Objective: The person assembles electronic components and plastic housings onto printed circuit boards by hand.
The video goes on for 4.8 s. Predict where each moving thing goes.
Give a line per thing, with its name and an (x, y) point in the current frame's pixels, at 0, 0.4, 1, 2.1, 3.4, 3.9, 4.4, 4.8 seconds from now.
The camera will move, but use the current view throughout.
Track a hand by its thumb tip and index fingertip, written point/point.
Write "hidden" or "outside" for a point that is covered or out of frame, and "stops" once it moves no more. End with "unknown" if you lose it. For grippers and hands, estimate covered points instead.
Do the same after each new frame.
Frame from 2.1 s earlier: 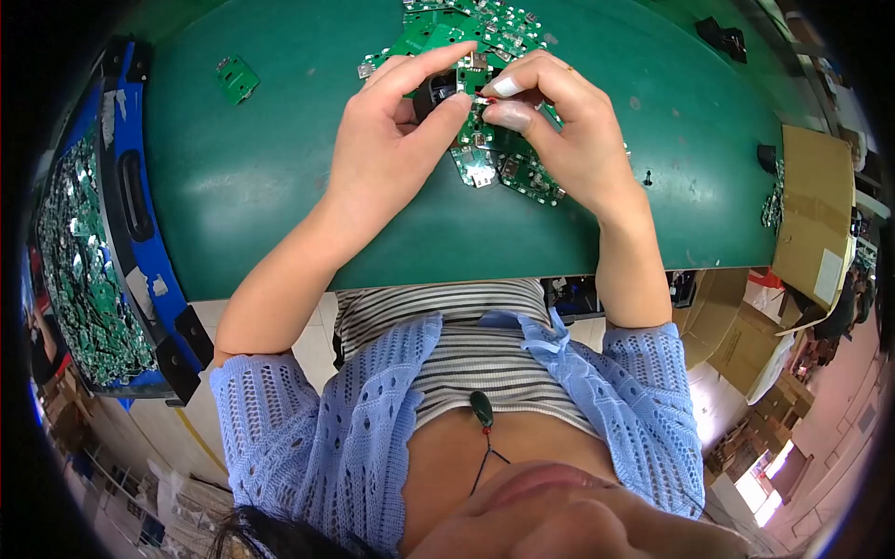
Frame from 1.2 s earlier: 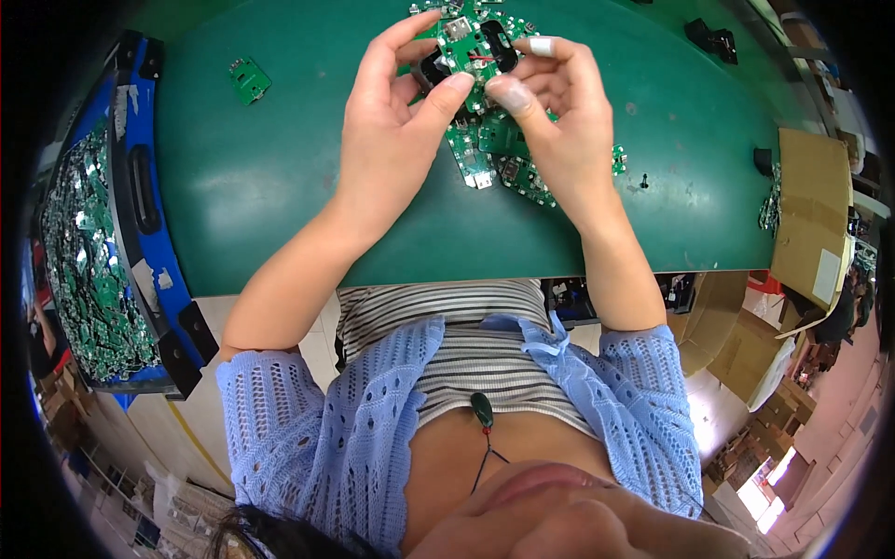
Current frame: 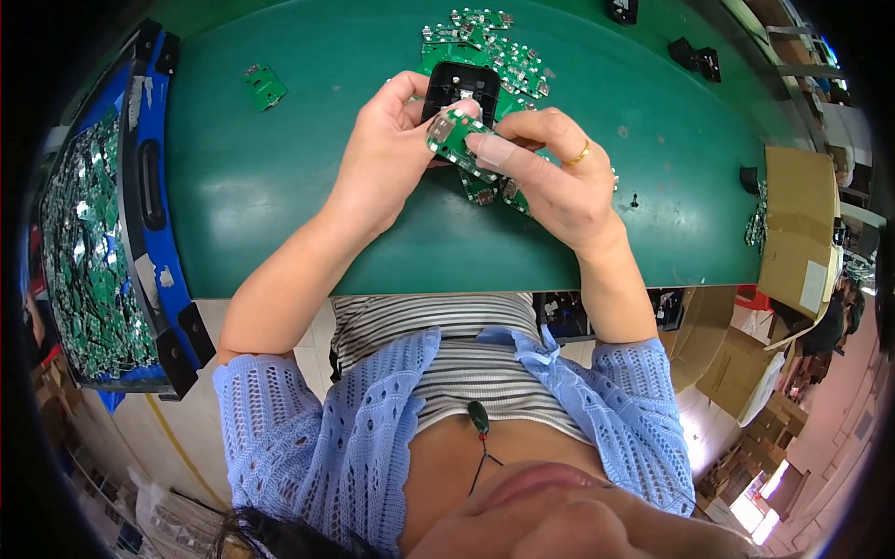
black plastic housing: (461, 98) (490, 109) (486, 109) hidden outside outside outside hidden
green circuit board: (463, 143) (501, 107) (485, 105) hidden hidden hidden hidden hidden
black plastic housing: (621, 10) (621, 10) (621, 10) outside (481, 142) (434, 99) (451, 108) (448, 121)
green circuit board: hidden hidden hidden hidden hidden (495, 96) (482, 97) (479, 110)
left hand: (465, 112)/(457, 97) (478, 111)/(480, 96) (470, 101)/(466, 72) outside (477, 138)/(477, 109) (446, 95)/(438, 88) (467, 99)/(459, 82) (477, 112)/(463, 96)
right hand: (494, 164)/(477, 142) (507, 115)/(524, 106) (488, 125)/(506, 90) (558, 10)/(570, 4) (514, 91)/(514, 88) (540, 119)/(544, 105) (512, 111)/(527, 102) (493, 121)/(499, 100)

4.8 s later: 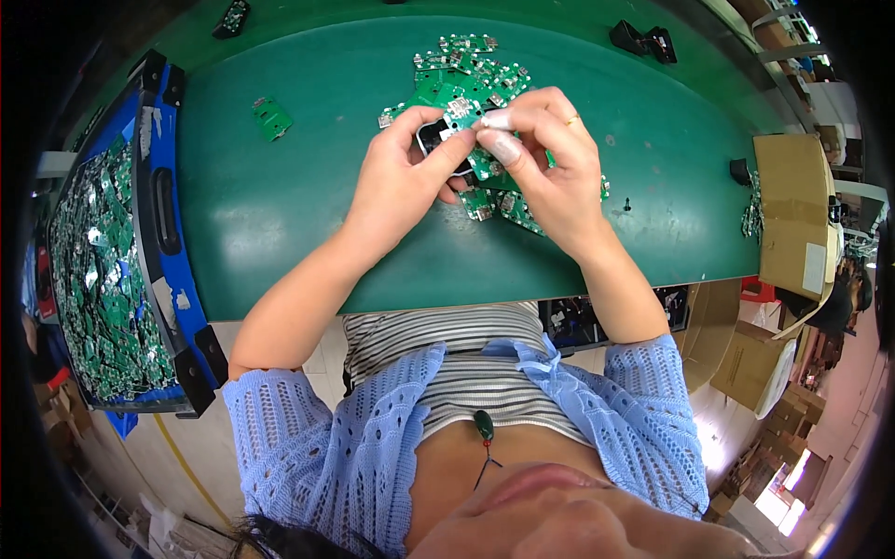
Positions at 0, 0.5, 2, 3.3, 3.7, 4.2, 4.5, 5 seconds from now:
black plastic housing: (445, 144) (437, 132) (419, 135) (430, 127) (441, 92) (447, 115) (420, 116) (420, 122)
green circuit board: (473, 131) (471, 116) (446, 120) (457, 116) (453, 100) (464, 126) (424, 168) (430, 161)
left hand: (471, 133)/(457, 120) (464, 129)/(471, 116) (459, 135)/(455, 94) (452, 124)/(461, 90) (445, 106)/(434, 70) (439, 105)/(452, 85) (461, 114)/(468, 105) (434, 107)/(461, 110)
right hand: (487, 141)/(490, 120) (490, 136)/(495, 128) (498, 157)/(490, 140) (466, 124)/(484, 118) (470, 115)/(499, 83) (507, 119)/(523, 92) (470, 157)/(476, 126) (473, 164)/(453, 150)

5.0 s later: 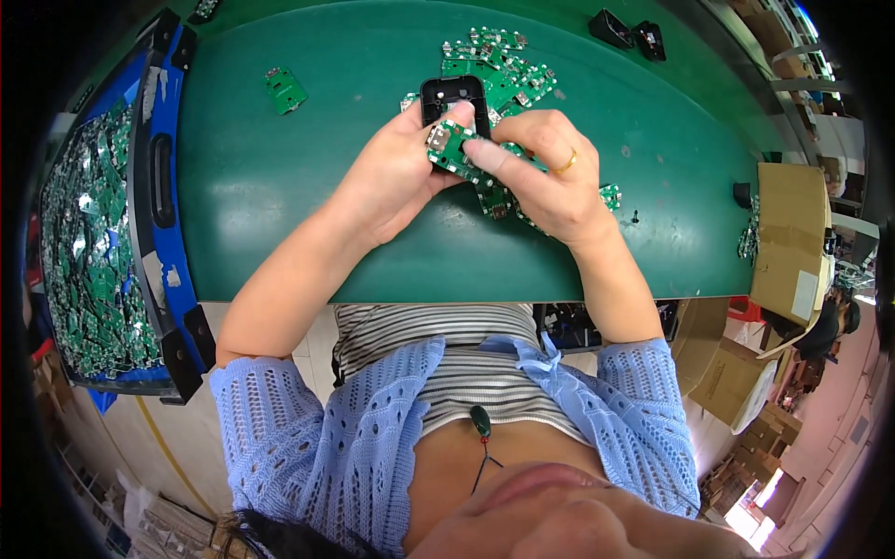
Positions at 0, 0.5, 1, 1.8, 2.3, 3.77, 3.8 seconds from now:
black plastic housing: (453, 112) (475, 105) (485, 117) outside outside outside outside
green circuit board: (463, 154) (501, 112) (493, 108) outside outside outside outside
black plastic housing: (610, 29) (610, 29) (610, 29) (610, 29) (576, 20) (479, 117) (479, 119)
left hand: (461, 98)/(484, 104) (472, 99)/(475, 64) (473, 108)/(476, 74) outside outside (464, 93)/(478, 89) (466, 92)/(480, 89)
right hand: (493, 160)/(477, 144) (509, 124)/(514, 113) (497, 129)/(496, 99) (549, 7)/outside (577, 37)/(582, 6) (552, 116)/(568, 95) (549, 116)/(565, 97)

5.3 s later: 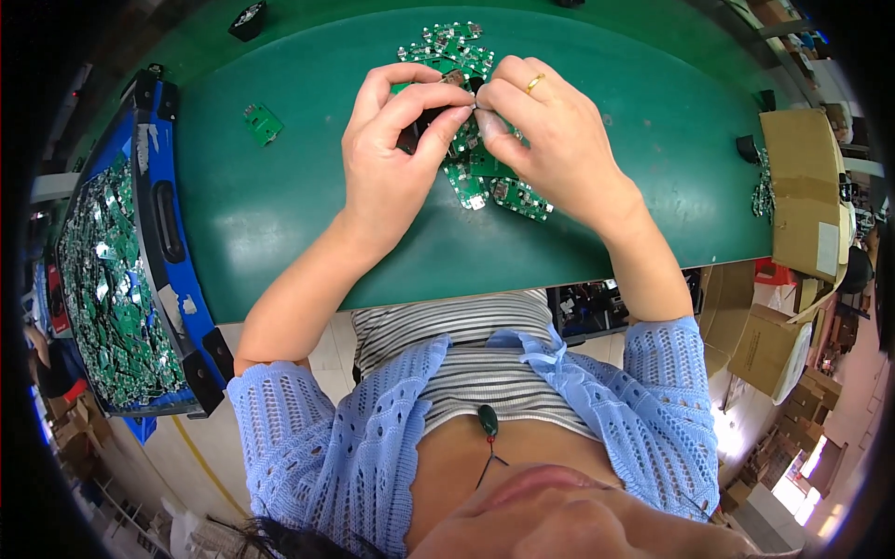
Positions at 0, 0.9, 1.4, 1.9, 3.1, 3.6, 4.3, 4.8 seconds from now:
black plastic housing: (427, 123) (426, 113) (431, 114) (432, 127) hidden (479, 158) hidden hidden
green circuit board: (461, 103) (455, 105) (464, 106) (464, 105) (489, 93) hidden hidden hidden
left hand: (461, 108)/(464, 93) (461, 115)/(449, 73) (455, 119)/(460, 66) (451, 121)/(452, 67) (440, 61)/(445, 42) (468, 116)/(490, 116) (450, 108)/(457, 91) (466, 145)/(474, 134)
right hand: (488, 114)/(497, 105) (489, 122)/(492, 110) (486, 122)/(488, 113) (483, 123)/(481, 114) (501, 74)/(505, 50) (499, 121)/(484, 110) (498, 103)/(504, 101) (485, 106)/(502, 99)

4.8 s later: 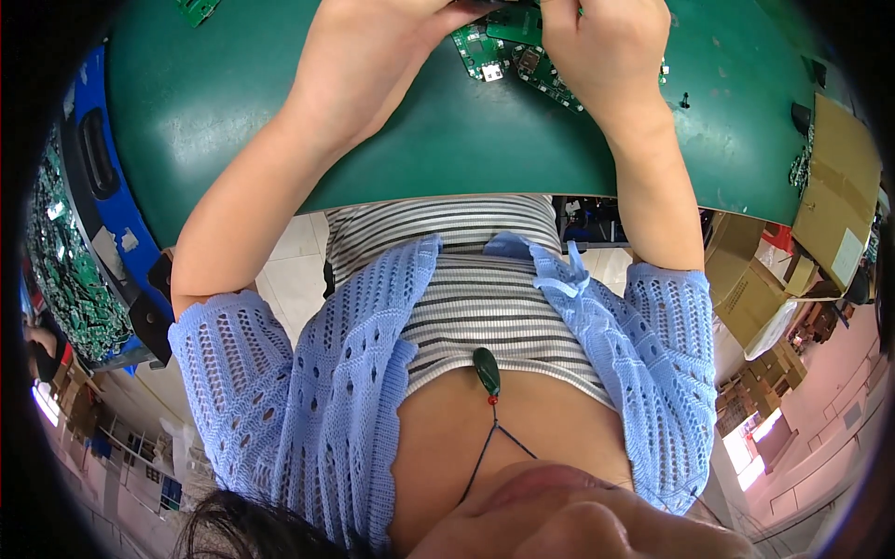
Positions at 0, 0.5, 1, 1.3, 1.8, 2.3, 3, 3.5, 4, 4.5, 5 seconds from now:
green circuit board: hidden (656, 69) (656, 69) (656, 69) (656, 69) (656, 69) (672, 48) (592, 36) (614, 13) (589, 10) (609, 13)

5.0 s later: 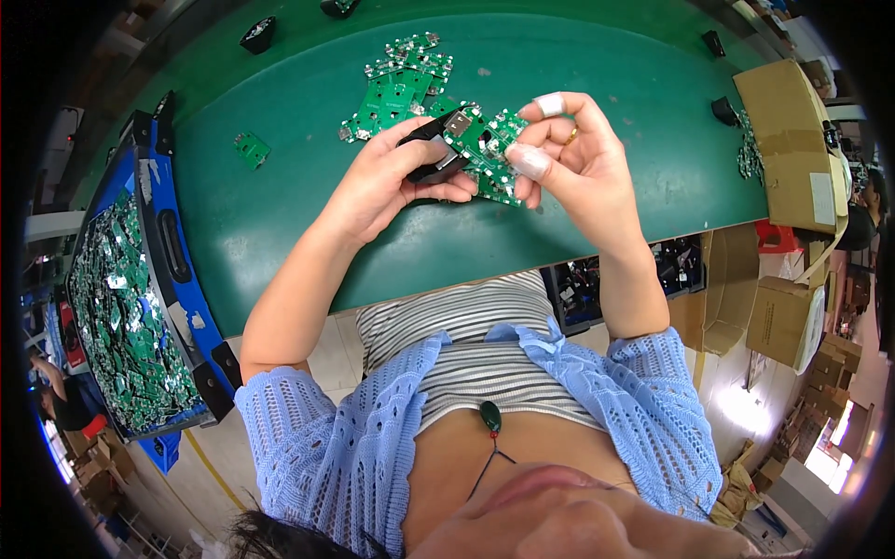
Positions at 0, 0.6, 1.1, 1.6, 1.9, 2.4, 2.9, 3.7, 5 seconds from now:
black plastic housing: (436, 145) (445, 146) (425, 134) (425, 140) (418, 137) (417, 134) (415, 136) (418, 147) (418, 152)
green circuit board: (482, 141) (459, 142) (445, 128) (455, 141) (441, 141) (436, 129) (436, 128) (443, 133) (444, 141)
left hand: (441, 142)/(461, 135) (452, 136)/(454, 118) (438, 131)/(447, 116) (456, 136)/(455, 129) (444, 133)/(436, 101) (438, 140)/(427, 96) (440, 139)/(427, 95) (435, 143)/(437, 103) (436, 149)/(437, 112)
right hand: (518, 149)/(528, 108) (484, 156)/(494, 120) (477, 130)/(487, 119) (471, 134)/(479, 123) (472, 135)/(483, 121) (470, 142)/(477, 126) (470, 140)/(470, 130) (480, 152)/(472, 137) (455, 148)/(469, 127)

